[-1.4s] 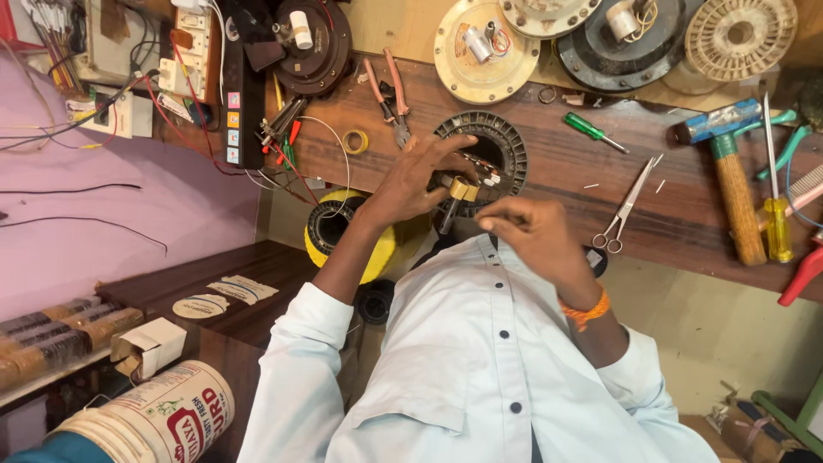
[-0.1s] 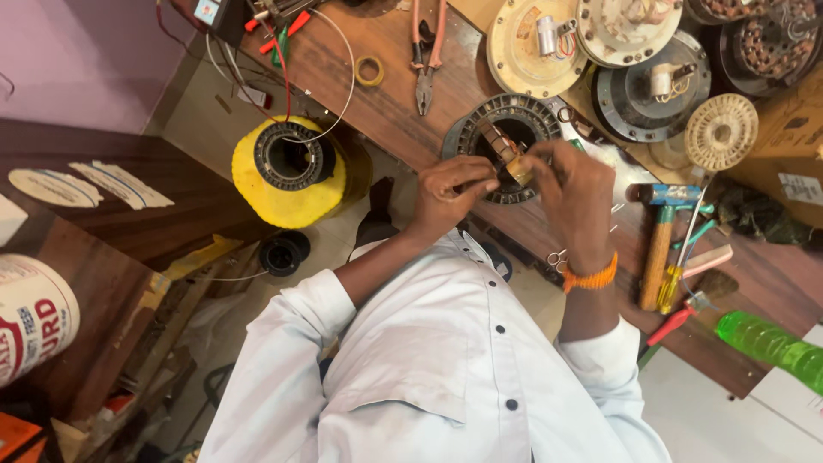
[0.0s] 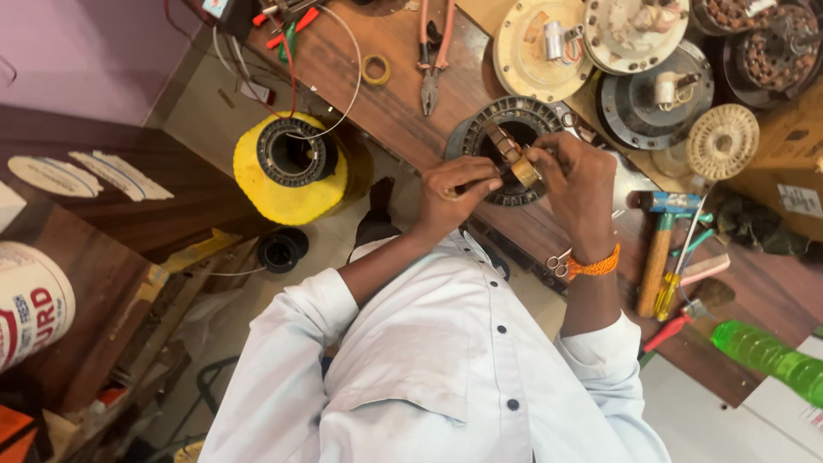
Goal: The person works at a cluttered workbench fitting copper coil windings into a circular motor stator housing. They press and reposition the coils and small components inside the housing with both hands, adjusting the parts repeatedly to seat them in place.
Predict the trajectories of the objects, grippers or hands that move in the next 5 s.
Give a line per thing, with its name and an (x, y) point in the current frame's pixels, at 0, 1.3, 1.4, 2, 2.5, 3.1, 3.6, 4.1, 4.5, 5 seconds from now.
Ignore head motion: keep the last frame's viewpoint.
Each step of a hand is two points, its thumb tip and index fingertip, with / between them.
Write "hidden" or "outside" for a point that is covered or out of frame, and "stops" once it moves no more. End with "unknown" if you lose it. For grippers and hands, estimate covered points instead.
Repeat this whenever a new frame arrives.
motor stator with copper coils and shaft: (512, 156) (488, 172) (493, 175) (509, 163) (509, 161) (485, 170) (500, 169) (509, 161) stops
left hand: (496, 184)/(493, 174) (459, 174)/(506, 139) (467, 177)/(502, 163) (491, 192)/(489, 187) (495, 173)/(489, 167) (456, 170)/(508, 123) (478, 169)/(513, 151) (478, 211)/(493, 204) (495, 180)/(491, 178) (498, 164)/(481, 147)
right hand: (534, 149)/(539, 147) (482, 217)/(480, 209) (478, 212)/(474, 202) (536, 163)/(538, 159) (549, 146)/(550, 144) (508, 215)/(507, 208) (496, 207)/(499, 199) (484, 224)/(486, 220) (542, 152)/(546, 153) (551, 145)/(558, 145)

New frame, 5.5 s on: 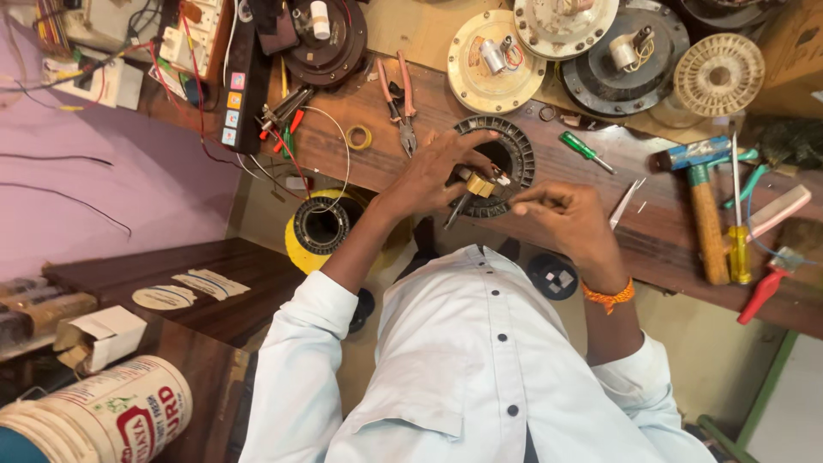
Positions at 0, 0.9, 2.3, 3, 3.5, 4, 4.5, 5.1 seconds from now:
motor stator with copper coils and shaft: (482, 177) (496, 169) (480, 189) (499, 178) (501, 173) (490, 190) (480, 192) (497, 179)
left hand: (471, 190)/(495, 131) (495, 221)/(490, 211) (458, 199)/(489, 136) (486, 217)/(481, 213) (496, 198)/(489, 195) (481, 219)/(493, 179) (463, 201)/(499, 158) (490, 238)/(489, 230)
right hand: (518, 208)/(516, 202) (503, 205)/(505, 204) (498, 233)/(496, 229) (502, 228)/(501, 218) (538, 154)/(542, 151) (546, 172)/(553, 173) (491, 233)/(487, 224) (488, 245)/(487, 239)

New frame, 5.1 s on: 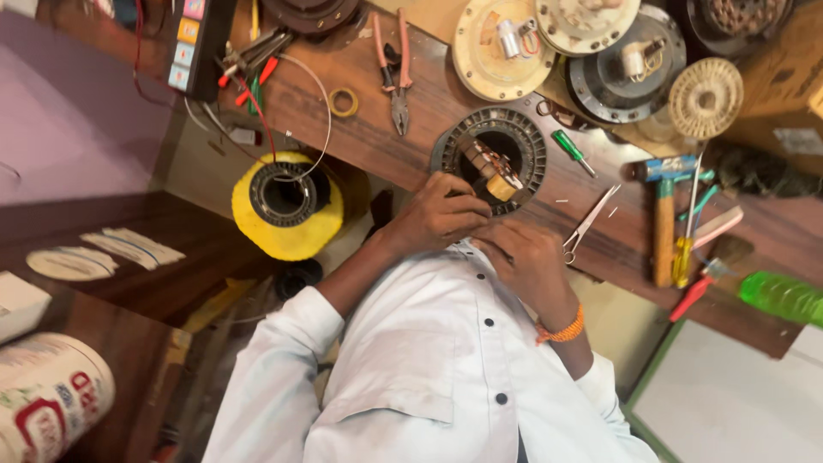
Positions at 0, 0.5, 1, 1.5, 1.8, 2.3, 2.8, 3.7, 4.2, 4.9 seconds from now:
motor stator with copper coils and shaft: (492, 171) (503, 161) (496, 160) (481, 173) (478, 175) (487, 170) (499, 161) (473, 172) (477, 169) (501, 160)
left hand: (477, 230)/(478, 223) (492, 180)/(491, 177) (491, 178)/(483, 174) (460, 183)/(504, 133) (450, 177)/(502, 127) (461, 222)/(468, 209) (487, 187)/(479, 181) (446, 180)/(483, 161) (450, 180)/(455, 175) (484, 186)/(476, 184)
right hand: (481, 240)/(481, 234) (527, 143)/(533, 142) (542, 130)/(548, 129) (554, 194)/(550, 191) (495, 227)/(492, 218) (467, 228)/(466, 225) (528, 149)/(530, 145) (510, 203)/(505, 201) (471, 206)/(464, 201) (532, 142)/(536, 141)

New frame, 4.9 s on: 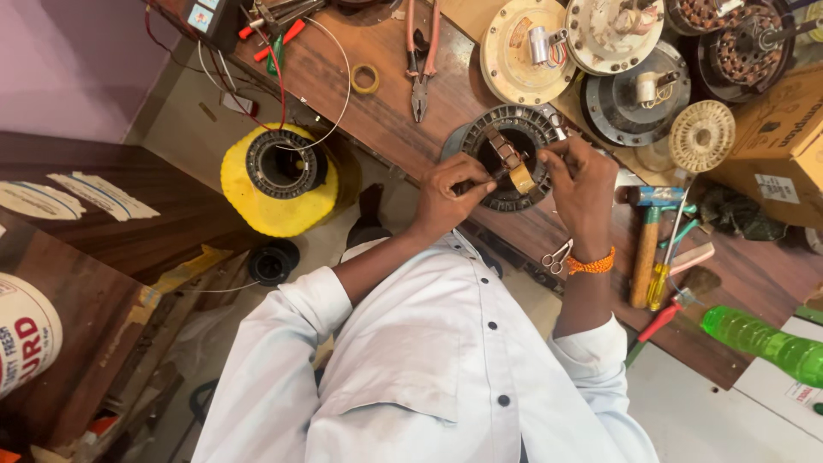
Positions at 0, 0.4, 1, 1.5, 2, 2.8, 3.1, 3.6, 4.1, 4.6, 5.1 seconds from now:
motor stator with copper coils and shaft: (512, 163) (509, 171) (484, 172) (495, 173) (489, 173) (503, 165) (499, 168) (479, 176) (498, 182) (509, 169) (507, 169)
left hand: (491, 186)/(484, 183) (489, 192)/(497, 157) (457, 177)/(514, 121) (476, 182)/(528, 131) (459, 211)/(474, 207) (495, 177)/(485, 174) (478, 181)/(472, 142) (460, 180)/(511, 119) (475, 180)/(504, 168) (494, 198)/(491, 189) (495, 181)/(488, 167)
right hand: (544, 150)/(548, 151) (540, 149)/(548, 152) (502, 205)/(498, 201) (492, 222)/(488, 210) (478, 230)/(472, 218) (536, 152)/(539, 148) (532, 163)/(536, 161) (511, 207)/(505, 201) (470, 213)/(470, 206) (531, 193)/(529, 188) (543, 160)/(546, 158)

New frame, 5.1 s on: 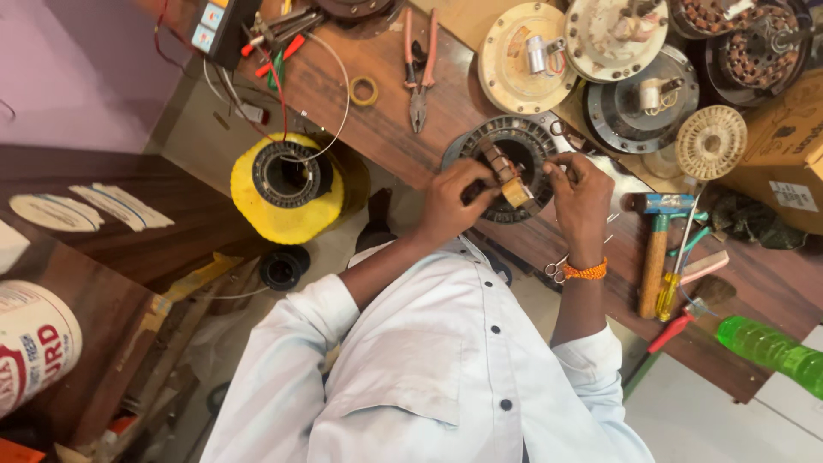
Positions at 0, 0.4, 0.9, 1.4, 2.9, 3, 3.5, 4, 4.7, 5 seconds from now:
motor stator with copper coils and shaft: (508, 177) (487, 186) (484, 187) (502, 182) (484, 182) (484, 181) (477, 180) (487, 182) (489, 180) (497, 179)
left hand: (497, 190)/(489, 176) (473, 195)/(522, 138) (461, 191)/(503, 161) (483, 226)/(481, 217) (468, 203)/(496, 184) (462, 202)/(506, 167) (458, 184)/(506, 125) (462, 185)/(520, 141) (466, 186)/(503, 186) (466, 191)/(506, 136)
right hand: (546, 168)/(549, 165) (528, 187)/(526, 185) (476, 222)/(479, 219) (477, 247)/(481, 238) (514, 184)/(513, 185) (516, 185)/(515, 187) (502, 210)/(494, 203) (498, 216)/(499, 206) (492, 217)/(494, 209) (493, 219)/(493, 210)

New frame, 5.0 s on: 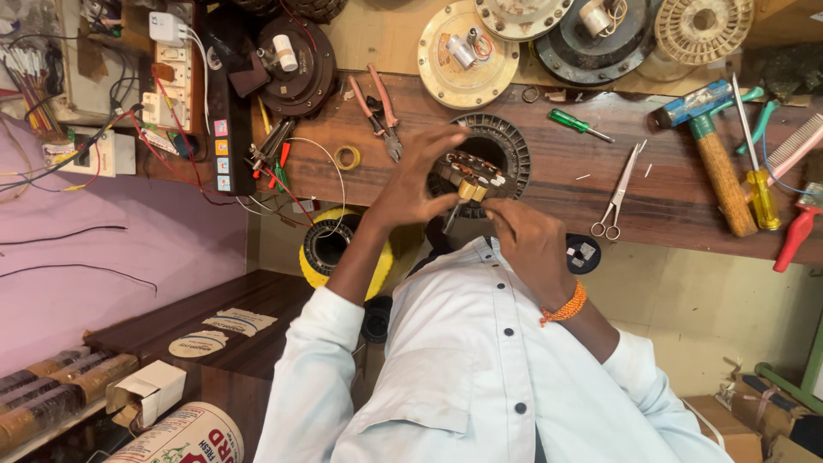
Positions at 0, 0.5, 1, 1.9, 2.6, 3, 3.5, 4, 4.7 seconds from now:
motor stator with copper coils and shaft: (473, 177) (489, 171) (496, 162) (474, 188) (481, 194) (491, 190) (490, 190) (498, 184) (508, 173)
left hand: (457, 200)/(454, 140) (486, 215)/(485, 198) (490, 188)/(483, 186) (466, 202)/(471, 150) (459, 201)/(485, 164) (467, 203)/(499, 184) (470, 196)/(494, 182) (474, 224)/(483, 219) (508, 191)/(499, 186)
right hand: (492, 213)/(488, 205) (496, 226)/(488, 220) (512, 138)/(518, 133) (525, 163)/(526, 161) (522, 209)/(520, 207) (528, 219)/(526, 212) (498, 225)/(495, 215) (493, 235)/(490, 232) (551, 140)/(556, 136)

